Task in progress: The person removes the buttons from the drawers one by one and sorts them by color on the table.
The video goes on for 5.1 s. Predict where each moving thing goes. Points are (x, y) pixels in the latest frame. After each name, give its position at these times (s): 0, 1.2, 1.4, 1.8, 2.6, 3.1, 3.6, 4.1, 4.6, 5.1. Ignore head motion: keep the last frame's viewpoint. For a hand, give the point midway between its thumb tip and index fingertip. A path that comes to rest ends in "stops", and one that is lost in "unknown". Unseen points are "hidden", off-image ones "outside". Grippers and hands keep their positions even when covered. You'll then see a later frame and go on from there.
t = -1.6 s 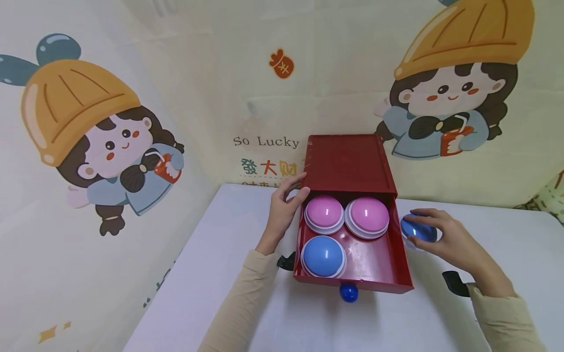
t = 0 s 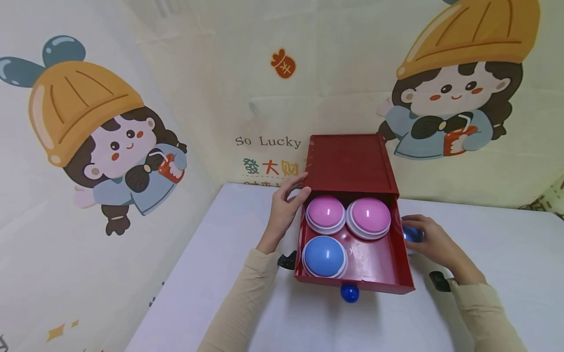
right hand: (402, 235) (402, 232) (404, 227) (405, 223) (411, 220) (412, 216) (404, 214) (388, 216) (375, 216) (358, 221)

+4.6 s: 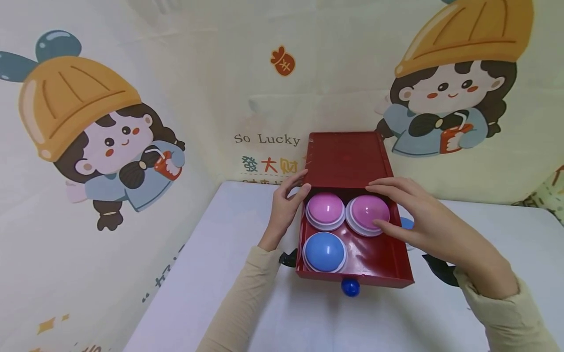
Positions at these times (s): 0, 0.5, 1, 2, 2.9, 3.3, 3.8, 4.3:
right hand: (374, 212) (357, 217) (348, 221) (334, 237) (322, 249) (322, 258) (323, 262) (321, 265)

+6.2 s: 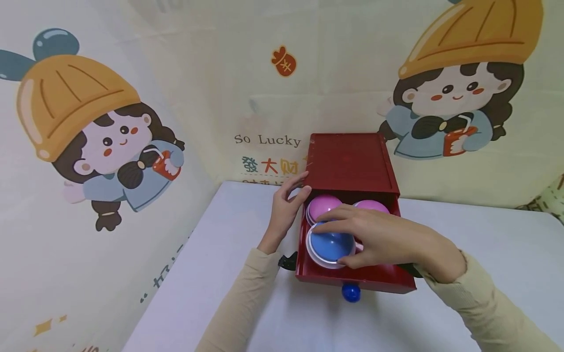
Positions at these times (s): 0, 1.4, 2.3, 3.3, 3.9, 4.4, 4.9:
blue button with white base: (331, 243) (363, 233) (383, 228) (412, 226) (427, 225) (435, 225) (442, 228)
right hand: (327, 252) (359, 243) (381, 238) (413, 236) (430, 232) (437, 229) (445, 231)

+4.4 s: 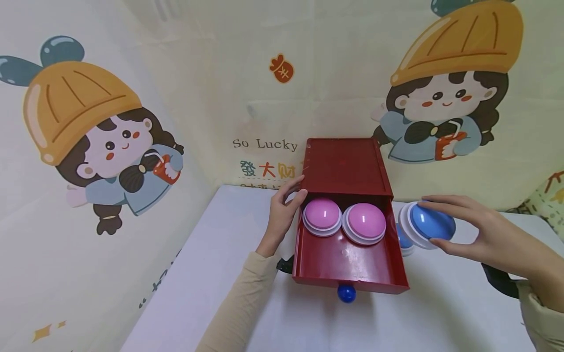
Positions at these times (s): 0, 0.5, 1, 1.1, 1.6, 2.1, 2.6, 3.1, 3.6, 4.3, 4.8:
blue button with white base: (427, 225) (434, 228) (439, 230) (440, 231) (443, 232) (442, 233) (440, 235) (439, 238) (440, 240) (442, 242) (438, 244)
right hand: (429, 229) (437, 231) (442, 232) (443, 233) (444, 234) (443, 233) (440, 236) (439, 239) (439, 240) (440, 243) (437, 245)

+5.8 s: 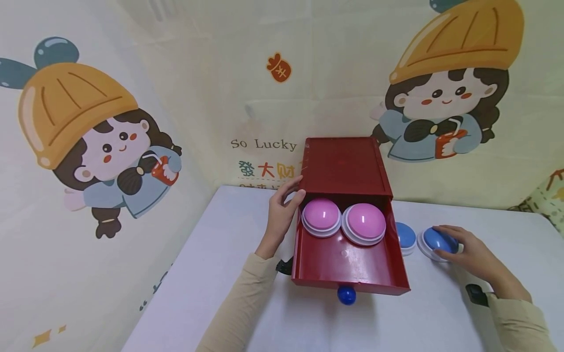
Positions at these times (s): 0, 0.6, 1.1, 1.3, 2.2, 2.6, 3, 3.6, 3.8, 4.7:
right hand: (435, 242) (434, 242) (434, 243) (436, 240) (439, 230) (435, 226) (427, 227) (415, 227) (409, 226) (390, 223)

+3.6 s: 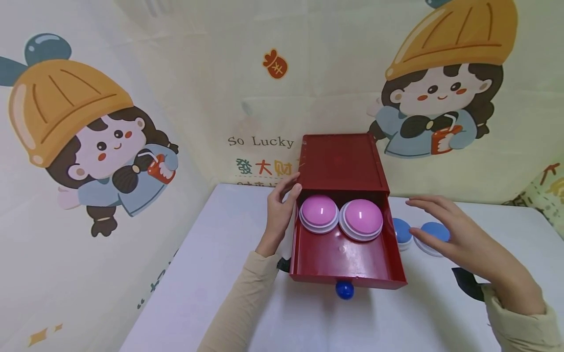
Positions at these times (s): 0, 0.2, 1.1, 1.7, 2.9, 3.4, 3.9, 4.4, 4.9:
right hand: (411, 222) (405, 221) (386, 219) (370, 221) (357, 224) stops

